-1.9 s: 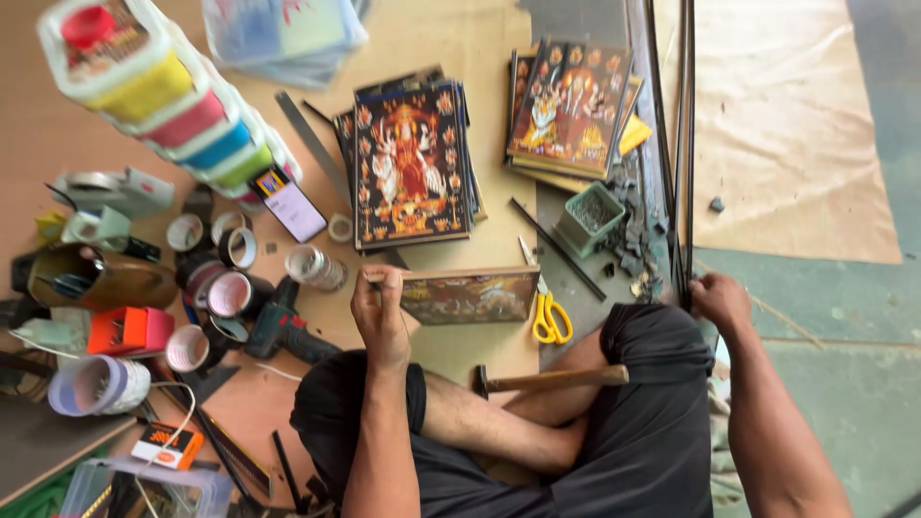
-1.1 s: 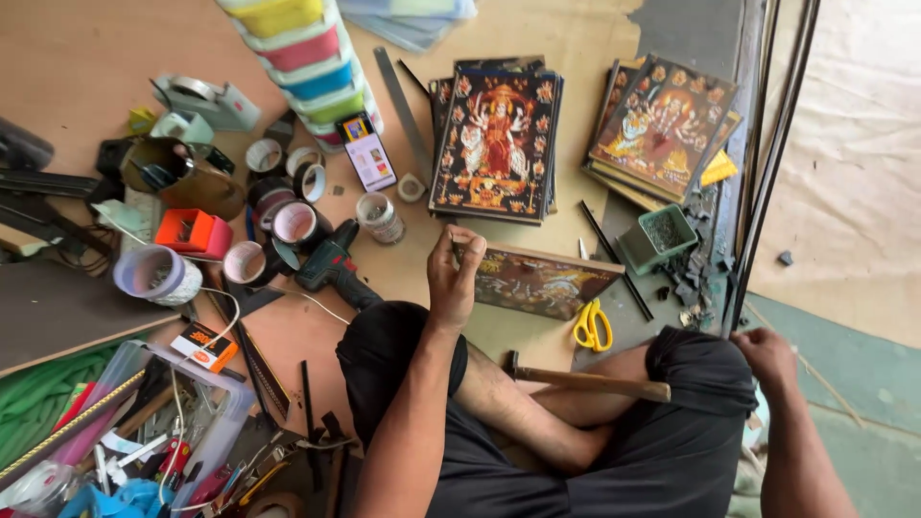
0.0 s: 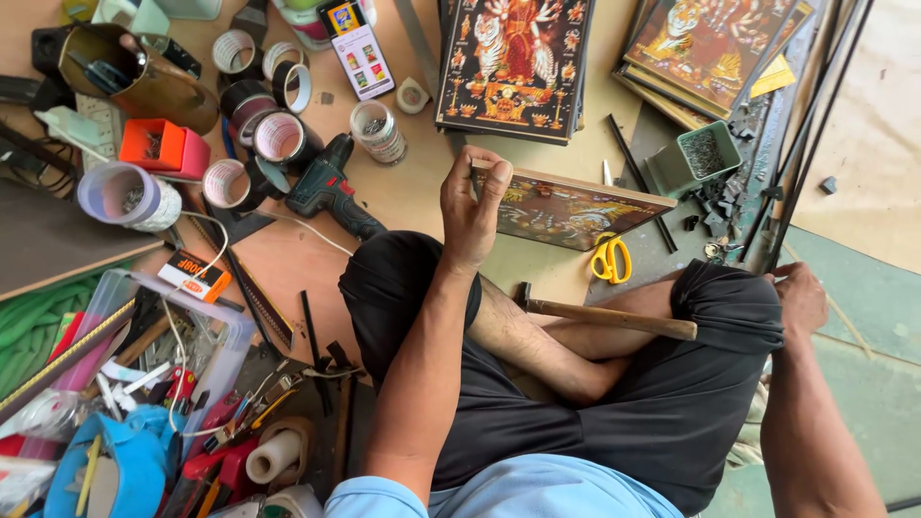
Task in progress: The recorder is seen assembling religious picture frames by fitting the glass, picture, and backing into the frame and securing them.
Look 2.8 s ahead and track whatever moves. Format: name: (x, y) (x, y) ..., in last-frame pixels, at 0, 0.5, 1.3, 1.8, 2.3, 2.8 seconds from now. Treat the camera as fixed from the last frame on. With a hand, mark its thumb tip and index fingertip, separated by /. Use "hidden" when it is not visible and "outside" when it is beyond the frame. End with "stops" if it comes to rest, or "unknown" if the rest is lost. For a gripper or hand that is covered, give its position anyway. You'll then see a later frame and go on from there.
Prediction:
religious picture board: (573, 210) (574, 227) (581, 221) (582, 210) (561, 192) (563, 192)
long black edging strip: (823, 129) (858, 158) outside (920, 153) (779, 158) (777, 159)
left hand: (503, 165)/(501, 171) (507, 176)/(506, 180) (517, 167)/(515, 175) (522, 156)/(522, 159) (508, 161)/(506, 159) (504, 164)/(503, 165)
right hand: (762, 275)/(778, 279) (747, 287)/(755, 292) (838, 277)/(835, 285) outside (686, 188)/(681, 172) (684, 174)/(680, 163)

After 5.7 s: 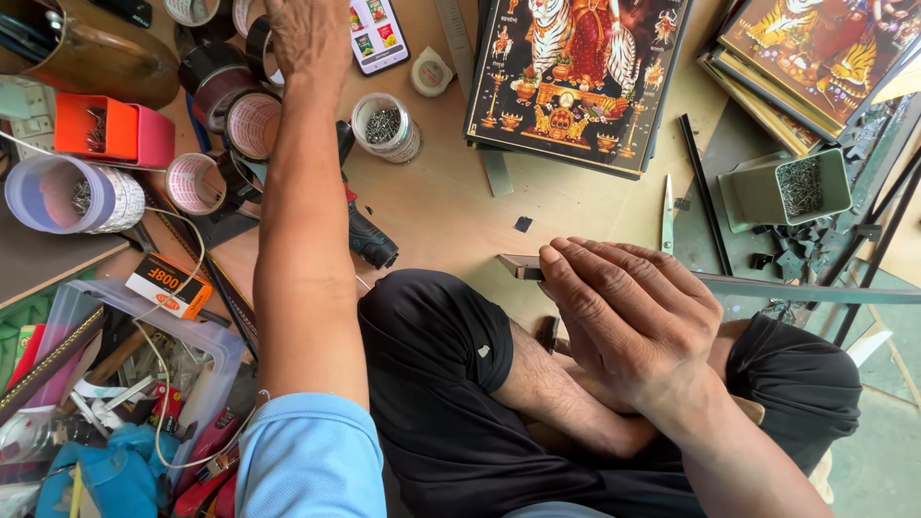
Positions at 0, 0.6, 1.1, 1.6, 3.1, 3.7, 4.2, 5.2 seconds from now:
religious picture board: (535, 273) (598, 309) (633, 312) (591, 301) (509, 307) (516, 332) (510, 319) (516, 324)
long black edging strip: (813, 291) (903, 372) outside outside (890, 339) (909, 368) outside outside
yellow-handled scissors: (668, 230) (668, 230) (668, 230) (668, 230) (662, 258) (665, 369) (695, 306) (697, 307)
right hand: (547, 276)/(542, 252) (568, 290)/(547, 274) (767, 307)/(768, 300) (787, 321)/(787, 312) (676, 288)/(665, 284) (661, 458)/(643, 364) (683, 370)/(678, 336) (701, 304)/(699, 279)

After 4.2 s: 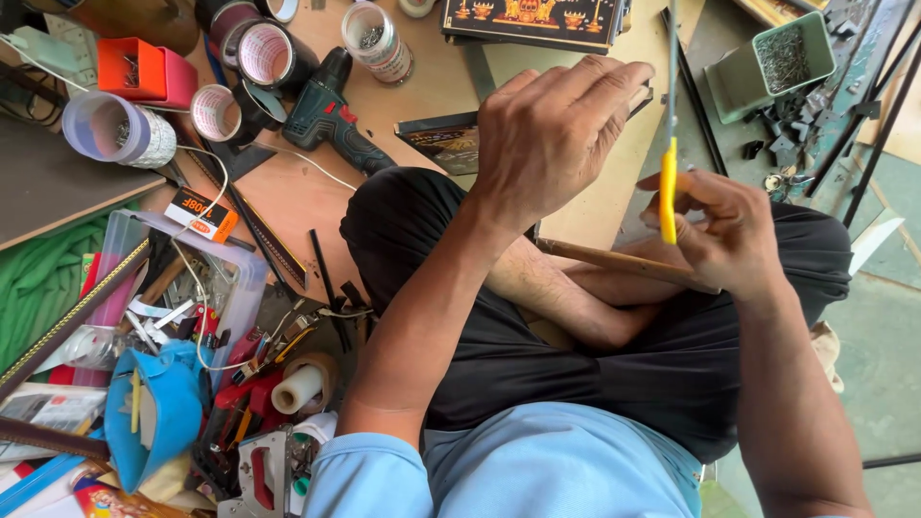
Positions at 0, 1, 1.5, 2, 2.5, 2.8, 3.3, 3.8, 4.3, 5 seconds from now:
religious picture board: (468, 144) (470, 142) (554, 127) (578, 131) (597, 131) (598, 125) (598, 118) (597, 119) (597, 122) (571, 131)
long black edging strip: (789, 80) (900, 141) stops
short black edging piece: (439, 122) (443, 123) (565, 91) (590, 101) (613, 101) (614, 104) (612, 99) (611, 96) (607, 96) (566, 101)
left hand: (634, 95)/(642, 62) (603, 75)/(616, 11) (521, 89)/(497, 59) (556, 118)/(535, 91) (580, 113)/(576, 89) (580, 117)/(569, 90) (583, 112)/(563, 82) (583, 110)/(562, 80) (579, 106)/(564, 79) (572, 110)/(568, 86)
right hand: (654, 214)/(649, 188) (623, 97)/(620, 77) (653, 99)/(654, 90) (687, 93)/(689, 90) (691, 94)/(694, 91) (814, 32)/(828, 13) (785, 79)/(785, 71) (817, 67)/(815, 56) (796, 39)/(799, 49) (590, 90)/(593, 83)

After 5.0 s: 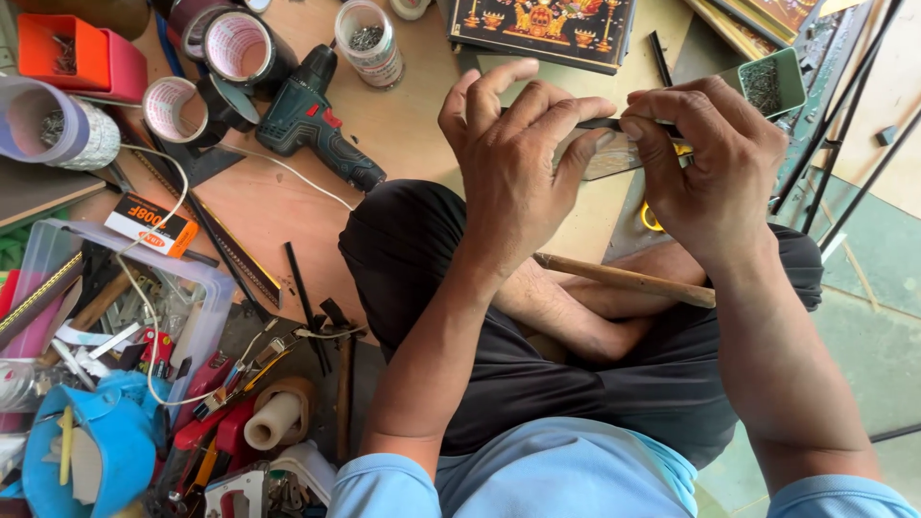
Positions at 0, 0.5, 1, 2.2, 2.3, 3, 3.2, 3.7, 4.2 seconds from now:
religious picture board: (607, 155) (601, 151) (587, 143) (633, 143) (637, 147) (634, 149) (634, 145) (621, 151) (647, 139)
short black edging piece: (604, 124) (584, 126) (587, 126) (654, 128) (655, 131) (651, 136) (648, 129) (629, 129) (664, 113)
wooden-handled hammer: (622, 278) (622, 278) (622, 278) (718, 273) (792, 284) (816, 173) (791, 165) (740, 149) (664, 252)
left hand: (609, 134)/(609, 109) (610, 136)/(611, 121) (617, 138)/(614, 118) (627, 133)/(625, 121) (626, 135)/(623, 127) (621, 138)/(619, 129) (615, 139)/(606, 115) (601, 133)/(607, 109) (623, 103)/(632, 90)
right hand: (632, 115)/(639, 109) (622, 117)/(621, 113) (626, 159)/(622, 121) (723, 303)/(717, 277) (759, 293)/(754, 270) (786, 214)/(787, 168) (745, 200)/(748, 158) (796, 200)/(800, 160) (611, 251)/(614, 232)

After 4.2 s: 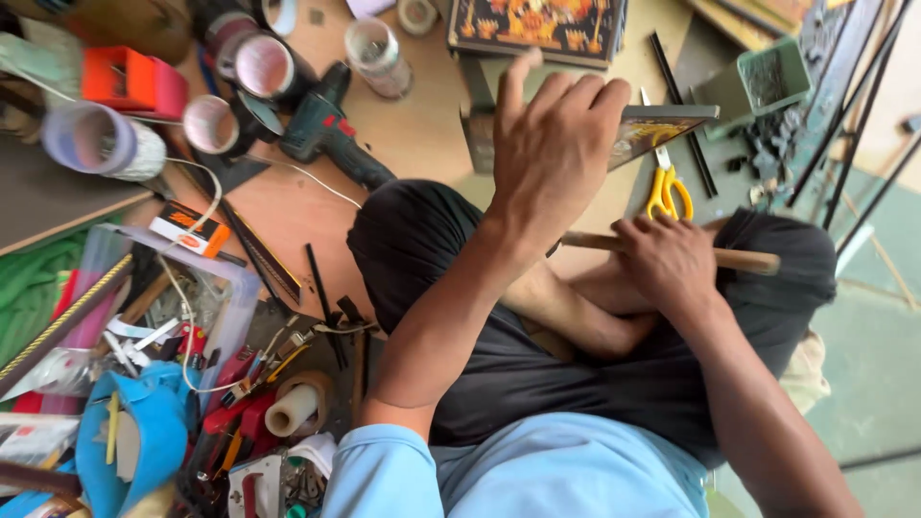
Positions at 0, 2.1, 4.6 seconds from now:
religious picture board: (626, 137) (533, 30) (533, 30)
religious picture board: (720, 11) (720, 11) (744, 210)
wooden-handled hammer: (665, 250) (624, 233) (624, 233)
left hand: (602, 106)/(609, 94) (580, 126)/(580, 128) (709, 286)/(747, 276)

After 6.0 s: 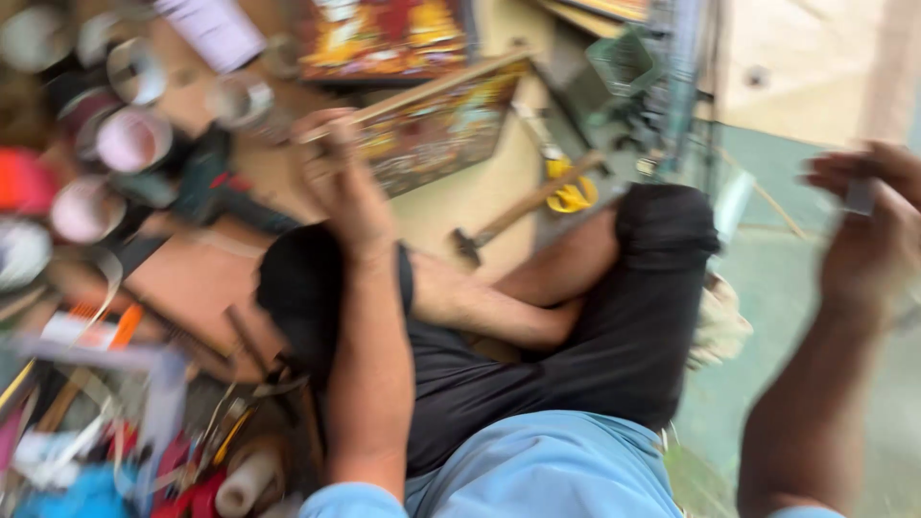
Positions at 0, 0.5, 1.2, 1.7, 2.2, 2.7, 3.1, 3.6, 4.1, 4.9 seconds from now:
religious picture board: (432, 127) (403, 155) (408, 141) (395, 139) (350, 147) (349, 150) (298, 163) (308, 162) (398, 136) (354, 148)
long black edging strip: (861, 194) (596, 131) (686, 19) (677, 9) (550, 25) (552, 41) (530, 41) (502, 56) (495, 87) (604, 65)
left hand: (340, 125)/(347, 121) (336, 126)/(350, 132) (335, 124)/(347, 136) (332, 125)/(344, 140) (325, 135)/(322, 109) (320, 145)/(326, 113) (285, 210)/(287, 98) (291, 144)/(298, 98) (313, 118)/(341, 117) (494, 79)/(515, 41)
right hand: (876, 202)/(855, 190) (589, 104)/(575, 79) (548, 70)/(536, 34) (547, 71)/(533, 38) (395, 114)/(386, 92) (410, 120)/(396, 96) (346, 145)/(331, 117) (335, 143)/(312, 123) (526, 94)/(504, 80) (519, 152)/(515, 136)

